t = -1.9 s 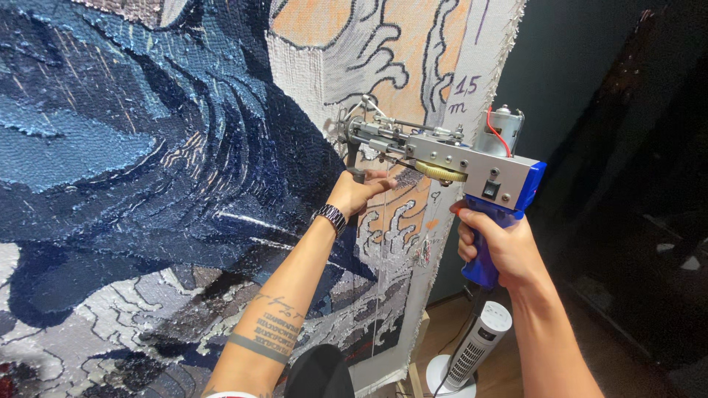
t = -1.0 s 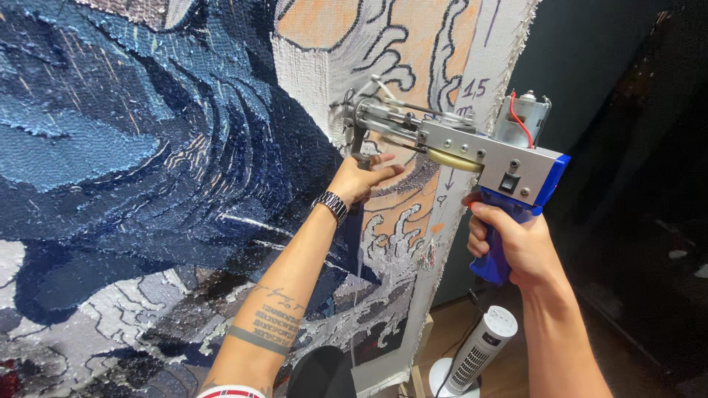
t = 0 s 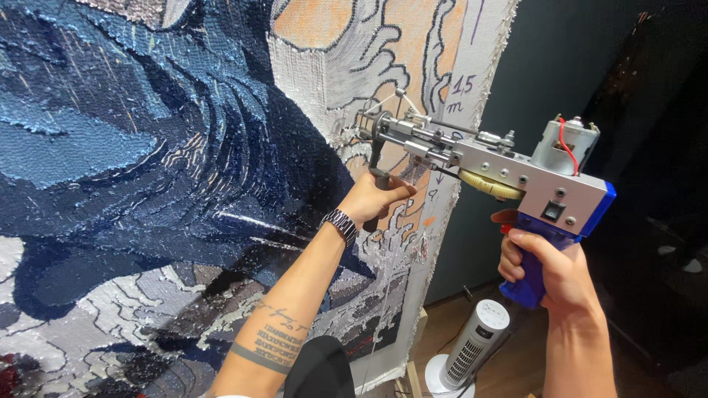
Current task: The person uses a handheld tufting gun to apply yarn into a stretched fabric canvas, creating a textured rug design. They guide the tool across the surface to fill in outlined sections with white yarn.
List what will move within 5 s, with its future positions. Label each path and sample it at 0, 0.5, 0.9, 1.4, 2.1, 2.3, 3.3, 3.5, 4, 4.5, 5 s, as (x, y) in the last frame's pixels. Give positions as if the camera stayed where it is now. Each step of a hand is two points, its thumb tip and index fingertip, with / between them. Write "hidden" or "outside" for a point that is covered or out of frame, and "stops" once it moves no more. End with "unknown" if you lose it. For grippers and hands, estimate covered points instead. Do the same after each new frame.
silver and blue tufting gun: (529, 185) (497, 177) (487, 172) (471, 162) (482, 148) (489, 155) (551, 184) (557, 185) (511, 183) (504, 178) (483, 169)
left hand: (413, 190)/(412, 194) (403, 195)/(401, 199) (402, 188)/(392, 192) (395, 175)/(386, 168) (396, 160)/(391, 151) (394, 161)/(392, 159) (427, 178)/(429, 182) (426, 189)/(426, 193) (411, 189)/(414, 190) (403, 191)/(409, 193) (400, 181)/(395, 180)
right hand: (513, 232)/(494, 220) (488, 226)/(472, 216) (474, 218)/(461, 211) (456, 209)/(452, 203) (465, 195)/(460, 193) (469, 199)/(466, 203) (530, 231)/(508, 217) (537, 233)/(512, 216) (501, 233)/(482, 220) (494, 228)/(477, 216) (468, 216)/(476, 228)

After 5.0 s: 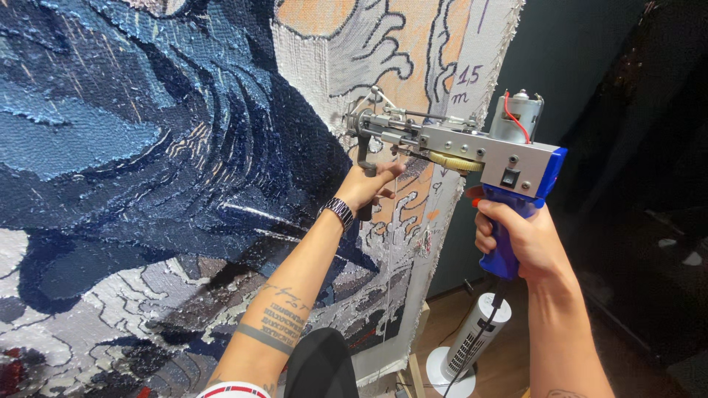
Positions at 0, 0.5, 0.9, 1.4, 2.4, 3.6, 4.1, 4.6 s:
silver and blue tufting gun: (488, 157) (476, 153) (485, 144) (488, 136) (569, 162) (516, 165) (504, 158) (474, 155)
left hand: (404, 171)/(398, 171) (382, 166)/(382, 162) (385, 157)/(382, 167) (385, 146)/(383, 144) (431, 166)/(429, 169) (410, 193)/(410, 187) (410, 191)/(406, 184) (400, 176)/(392, 161)
right hand: (475, 203)/(483, 215) (462, 201)/(460, 198) (467, 196)/(461, 190) (471, 189)/(464, 182) (548, 220)/(523, 205) (503, 218)/(513, 232) (491, 209)/(495, 217) (465, 204)/(461, 199)

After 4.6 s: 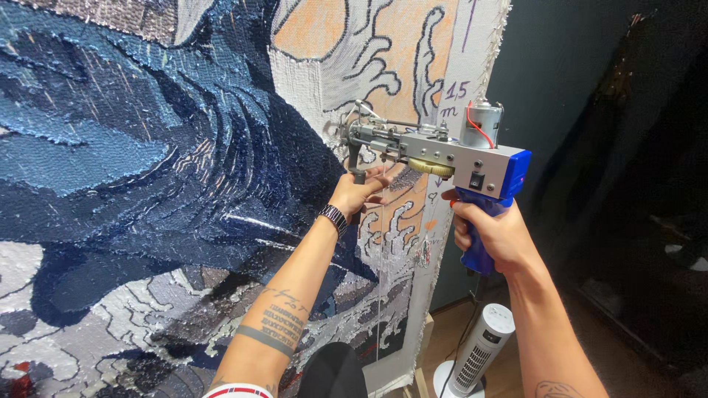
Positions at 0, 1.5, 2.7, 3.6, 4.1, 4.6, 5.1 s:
silver and blue tufting gun: (459, 161) (493, 159) (489, 169) (456, 173) (459, 167) (474, 164) (506, 176)
left hand: (392, 184)/(385, 170) (397, 170)/(397, 163) (396, 206)/(394, 205) (396, 184)/(390, 172) (390, 178)/(384, 170) (393, 179)/(388, 174) (412, 191)/(403, 186)
right hand: (450, 207)/(446, 202) (477, 205)/(471, 199) (477, 213)/(484, 226) (453, 209)/(455, 217) (449, 207)/(446, 202) (462, 211)/(458, 208) (491, 227)/(480, 218)

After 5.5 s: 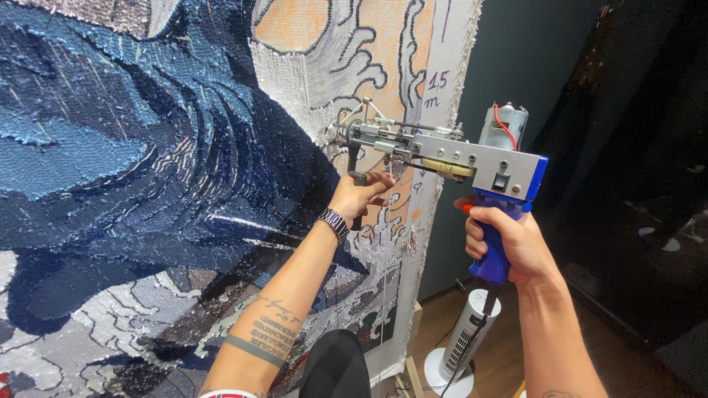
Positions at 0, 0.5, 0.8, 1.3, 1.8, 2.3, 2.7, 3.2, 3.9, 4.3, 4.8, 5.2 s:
silver and blue tufting gun: (480, 161) (469, 158) (443, 164) (450, 162) (452, 154) (457, 142) (466, 150) (505, 163) (477, 163) (464, 160) (437, 167) (431, 176)
left hand: (396, 184)/(389, 179) (391, 178)/(385, 173) (384, 174)/(378, 164) (382, 172)/(375, 163) (374, 170)/(372, 161) (377, 158)/(374, 151) (381, 160)/(382, 151) (397, 176)/(400, 171) (389, 195)/(386, 195) (387, 189)/(386, 186) (384, 173)/(379, 165) (380, 174)/(377, 166)
right hand: (470, 212)/(457, 200) (457, 208)/(447, 198) (437, 204)/(432, 199) (440, 198)/(437, 197) (443, 197)/(438, 191) (444, 186)/(440, 181) (451, 192)/(445, 186) (488, 207)/(488, 220) (464, 208)/(466, 218) (451, 202)/(457, 214) (432, 204)/(433, 206) (432, 210)/(434, 219)

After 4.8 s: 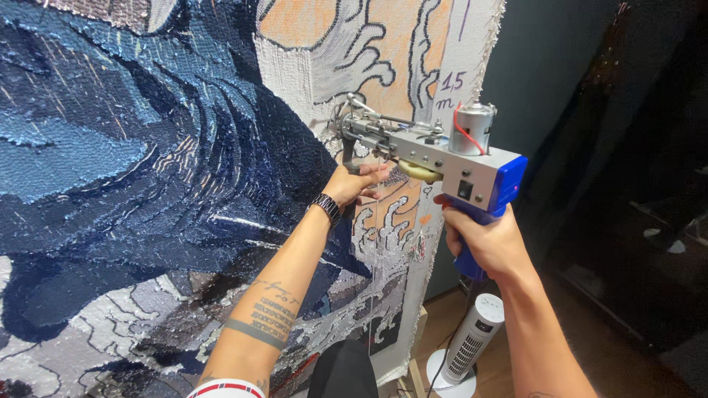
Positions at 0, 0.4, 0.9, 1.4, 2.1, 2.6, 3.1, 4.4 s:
silver and blue tufting gun: (447, 169) (440, 179) (466, 178) (451, 175) (439, 170) (448, 161) (452, 163) (485, 155)
right hand: (444, 209)/(444, 211) (443, 216)/(445, 225) (463, 217)/(462, 226) (451, 213)/(455, 232) (435, 209)/(429, 209) (438, 205)/(435, 202) (442, 205)/(437, 198) (467, 199)/(472, 213)

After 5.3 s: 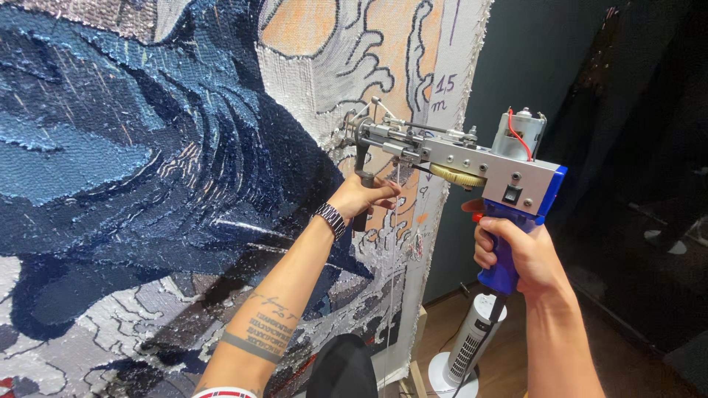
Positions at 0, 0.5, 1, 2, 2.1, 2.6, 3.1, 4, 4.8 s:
silver and blue tufting gun: (491, 172) (478, 171) (449, 163) (450, 154) (450, 152) (464, 148) (511, 167) (487, 163) (461, 149)
left hand: (394, 195)/(397, 189) (395, 193)/(394, 188) (389, 172)/(385, 168) (387, 160)/(382, 157) (386, 159)/(382, 154) (384, 154)/(383, 151) (406, 173)/(401, 173) (403, 177)/(398, 176) (390, 159)/(386, 154)
right hand: (477, 220)/(477, 228) (466, 217)/(456, 212) (443, 204)/(439, 206) (442, 199)/(440, 193) (441, 197)/(439, 191) (449, 190)/(449, 196) (492, 210)/(497, 229) (474, 208)/(472, 214) (449, 194)/(443, 187)

